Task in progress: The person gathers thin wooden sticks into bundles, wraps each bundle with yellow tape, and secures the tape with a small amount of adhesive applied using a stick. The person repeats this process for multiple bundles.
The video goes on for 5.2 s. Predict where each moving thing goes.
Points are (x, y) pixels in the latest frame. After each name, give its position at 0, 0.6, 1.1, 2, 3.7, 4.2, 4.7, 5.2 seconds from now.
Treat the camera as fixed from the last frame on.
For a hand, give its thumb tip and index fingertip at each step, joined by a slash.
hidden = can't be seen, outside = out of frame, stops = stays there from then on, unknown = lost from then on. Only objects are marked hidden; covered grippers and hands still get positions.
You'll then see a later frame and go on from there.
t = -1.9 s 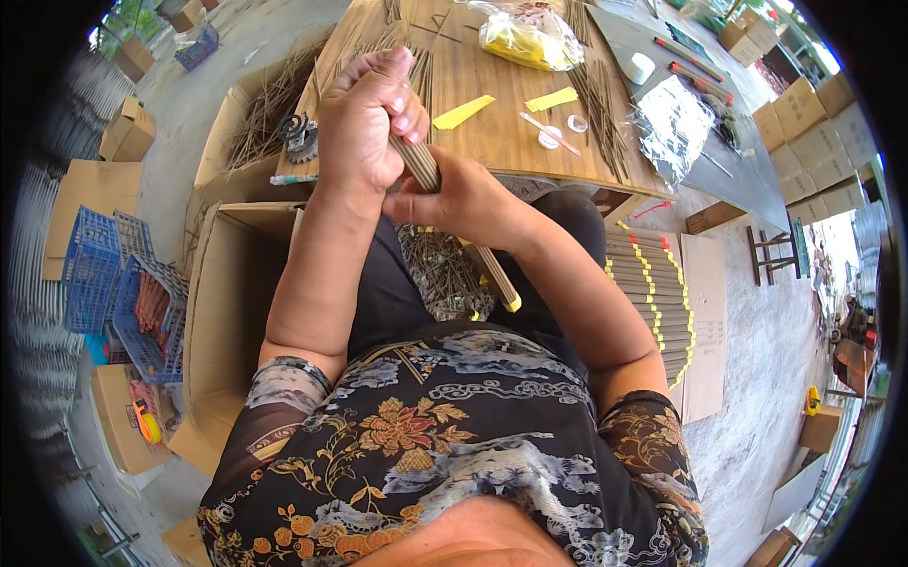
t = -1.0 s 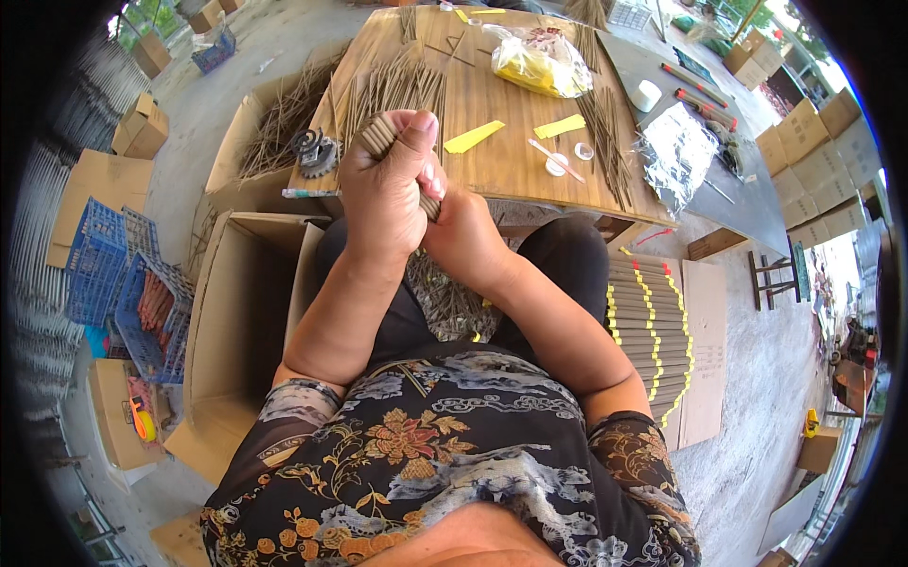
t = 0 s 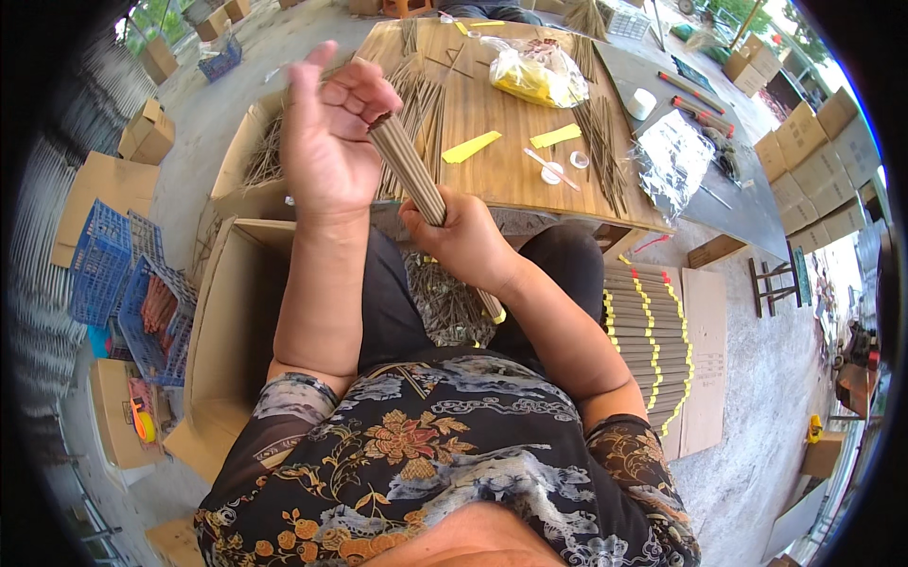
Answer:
bundle of brown sticks with yellow bands: (436, 214) (443, 231) (432, 163) (399, 321) hidden hidden (371, 270) (379, 265)
yellow paper tape strip: hidden hidden hidden hidden hidden (482, 155) (497, 113) (439, 203)
left hand: (307, 73)/(361, 54) (456, 146)/(460, 163) (478, 165)/(466, 141) (446, 237)/(464, 260) unknown
right hand: (410, 219)/(413, 218) (416, 254)/(412, 240) (483, 195)/(511, 124) (457, 223)/(455, 234) (483, 170)/(486, 171) (477, 181)/(482, 171) (507, 129)/(511, 127) (455, 198)/(454, 196)

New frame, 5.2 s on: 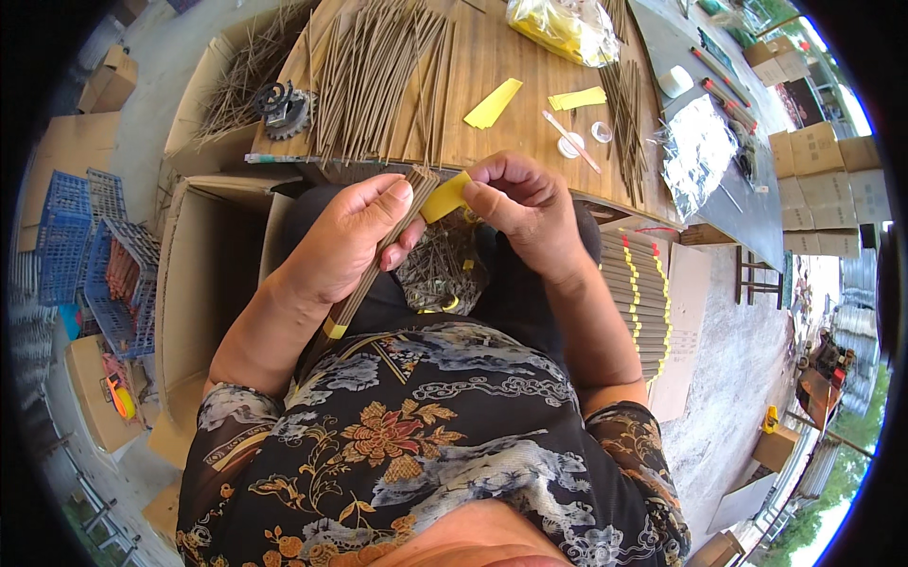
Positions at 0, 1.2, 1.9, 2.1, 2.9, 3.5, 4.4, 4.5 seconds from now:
bundle of brown sticks with yellow bands: (365, 281) (381, 318) (387, 314) (387, 315) (438, 270) (450, 307) (427, 326) (427, 326)
yellow paper tape strip: (445, 197) (448, 257) (447, 241) (445, 239) (434, 214) (458, 248) (475, 283) (475, 284)
left hand: (406, 181)/(433, 198) (426, 235)/(448, 241) (418, 222)/(447, 246) (421, 222)/(443, 254) (446, 244)/(452, 203) (467, 261)/(451, 201) (471, 276)/(502, 241) (468, 273)/(504, 242)
right hand: (469, 195)/(466, 188) (441, 244)/(449, 248) (443, 236)/(452, 249) (444, 242)/(458, 251) (458, 249)/(454, 249) (486, 281)/(468, 263) (489, 295)/(479, 274) (491, 296)/(478, 276)

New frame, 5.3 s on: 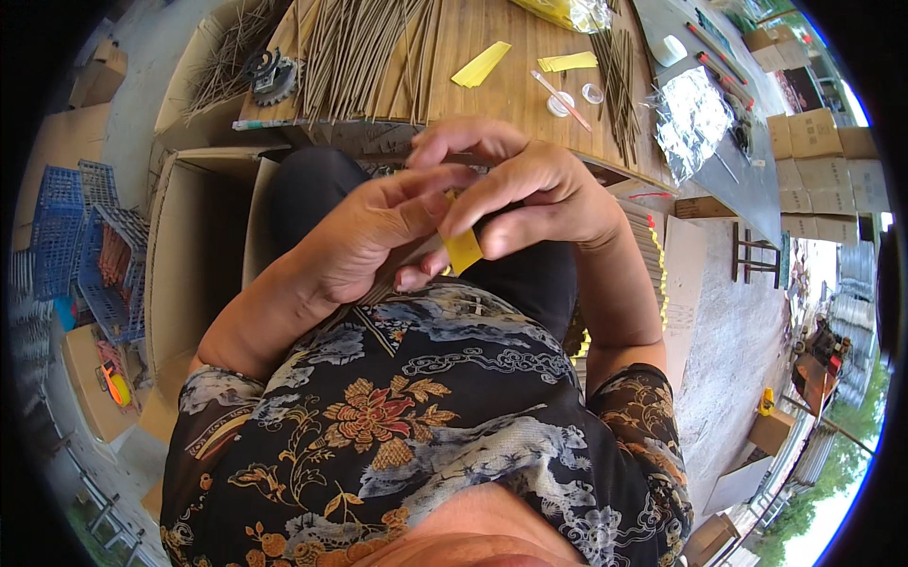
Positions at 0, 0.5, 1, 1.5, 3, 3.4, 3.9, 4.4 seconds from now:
bundle of brown sticks with yellow bands: (390, 276) (412, 213) (390, 259) (418, 269) (471, 125) (457, 127) (444, 119) (447, 112)
yellow paper tape strip: (461, 247) (437, 176) (436, 195) (462, 217) (483, 30) (465, 34) (462, 46) (472, 52)
flat wooden glue applicator stick: (562, 99) (562, 99) (562, 99) (562, 99) (563, 78) (579, 96) (596, 112) (581, 103)
left hand: (440, 192)/(477, 186) (417, 170)/(432, 160) (412, 171)/(453, 176) (464, 208)/(481, 208) (473, 13)/(492, 34) (453, 19)/(474, 35) (448, 31)/(479, 48) (454, 37)/(481, 52)
right hand: (503, 252)/(465, 209) (439, 196)/(450, 201) (449, 215)/(469, 203) (464, 253)/(478, 188) (571, 115)/(572, 121) (594, 138)/(586, 132) (622, 141)/(623, 137) (598, 118)/(597, 117)

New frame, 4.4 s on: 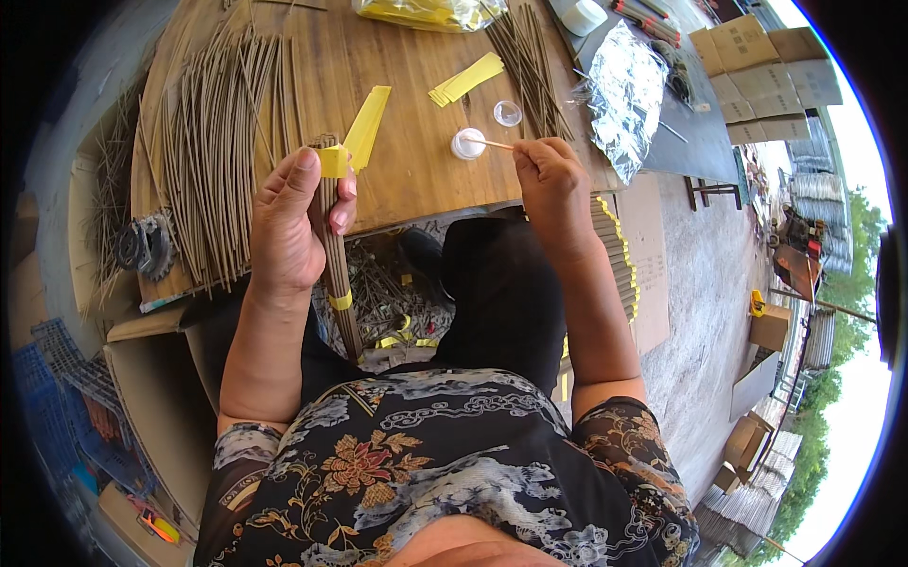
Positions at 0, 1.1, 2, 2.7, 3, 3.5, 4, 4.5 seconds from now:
bundle of brown sticks with yellow bands: (336, 269) (332, 280) (324, 275) (322, 278) (321, 279) (319, 280) (319, 281) (306, 288)
yellow paper tape strip: (333, 162) (308, 155) (307, 157) (306, 157) (305, 157) (301, 156) (296, 155) (274, 155)
flat wooden glue applicator stick: (495, 145) (494, 151) (488, 148) (504, 157) (490, 159) (498, 159) (501, 156) (398, 162)
left hand: (301, 154)/(346, 152) (274, 152)/(323, 152) (273, 154)/(318, 152) unknown
right hand: (521, 156)/(520, 153) (546, 175)/(535, 175) (508, 153)/(510, 152) (532, 165)/(533, 161) (512, 162)/(511, 161) (532, 163)/(532, 161) (546, 173)/(535, 175) (483, 186)/(461, 168)

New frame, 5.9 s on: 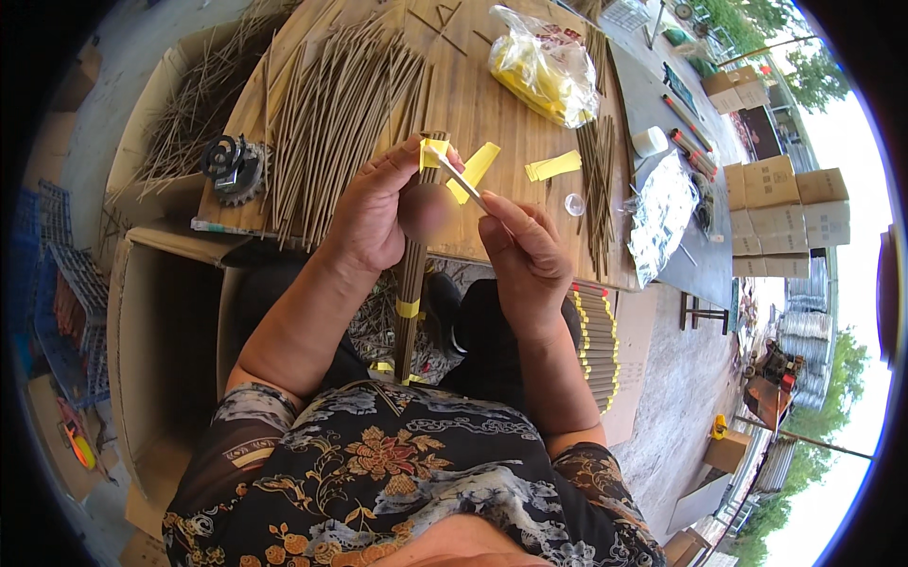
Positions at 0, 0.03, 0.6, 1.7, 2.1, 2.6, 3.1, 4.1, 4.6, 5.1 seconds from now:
bundle of brown sticks with yellow bands: (413, 274) (413, 273) (413, 275) (418, 275) (428, 269) (441, 276) (498, 391) (489, 445) (495, 437) (502, 408)
yellow paper tape strip: (433, 153) (433, 153) (431, 156) (436, 153) (452, 166) (486, 204) (518, 311) (505, 351) (520, 227) (535, 181)
flat wooden glue applicator stick: (460, 179) (460, 178) (463, 185) (494, 207) (541, 215) stops
left hand: (409, 134)/(454, 154) (409, 134)/(454, 155) (408, 137)/(454, 159) (415, 137)/(453, 161) (428, 151)/(460, 165) (472, 193)/(484, 186) (499, 302)/(545, 295) (495, 331)/(562, 318) (461, 209)/(557, 226) (449, 96)/(487, 112)
right hand: (485, 228)/(487, 201) (483, 227)/(486, 199) (477, 226)/(478, 196) (517, 252)/(526, 224) (548, 238)/(553, 235) (499, 249)/(529, 197) (519, 325)/(526, 267) (529, 349)/(514, 299) (515, 383)/(479, 292) (497, 429)/(475, 417)

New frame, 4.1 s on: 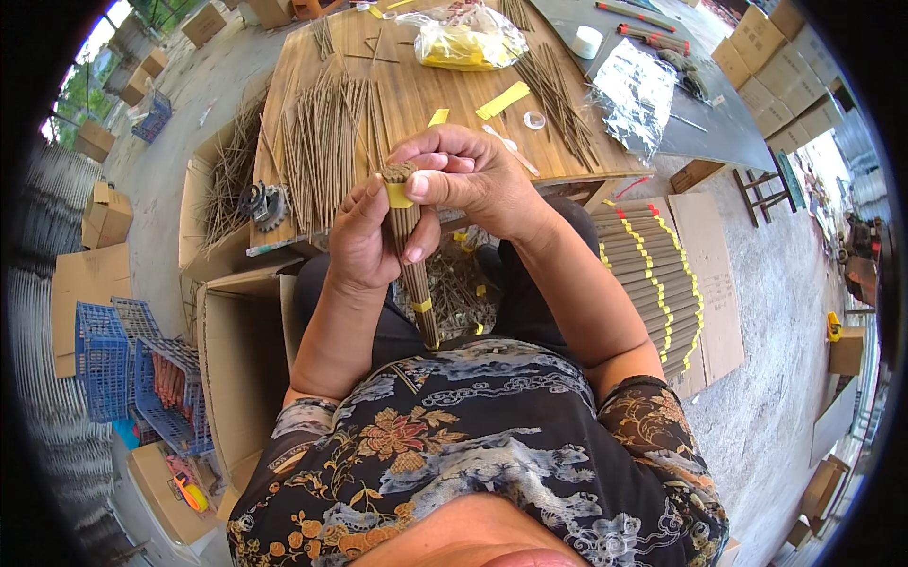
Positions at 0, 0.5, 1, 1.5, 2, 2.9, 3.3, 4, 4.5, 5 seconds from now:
bundle of brown sticks with yellow bands: (413, 272) (379, 237) (415, 238) (680, 224) (668, 341) (661, 304) hidden hidden hidden hidden
yellow paper tape strip: (400, 194) (309, 106) (290, 88) (738, 109) (710, 319) hidden hidden hidden hidden hidden
handful of loose brown sticks: hidden hidden hidden hidden hidden hidden hidden (358, 142) (362, 136) (370, 128)
left hand: (366, 174)/(439, 157) (276, 114)/(330, 96) (271, 88)/(306, 82) (475, 117)/(466, 99) (479, 167)/(464, 153) (340, 218)/(348, 225) (260, 337)/(262, 336) (308, 195)/(309, 188) (300, 197)/(299, 191) (309, 196)/(309, 188)
right hand: (411, 182)/(395, 161) (453, 236)/(424, 194) (475, 298)/(455, 295) (653, 284)/(637, 263) (647, 338)/(644, 340) (660, 284)/(653, 293) (554, 204)/(552, 203) (342, 146)/(374, 139) (349, 141)/(359, 138) (354, 126)/(355, 129)

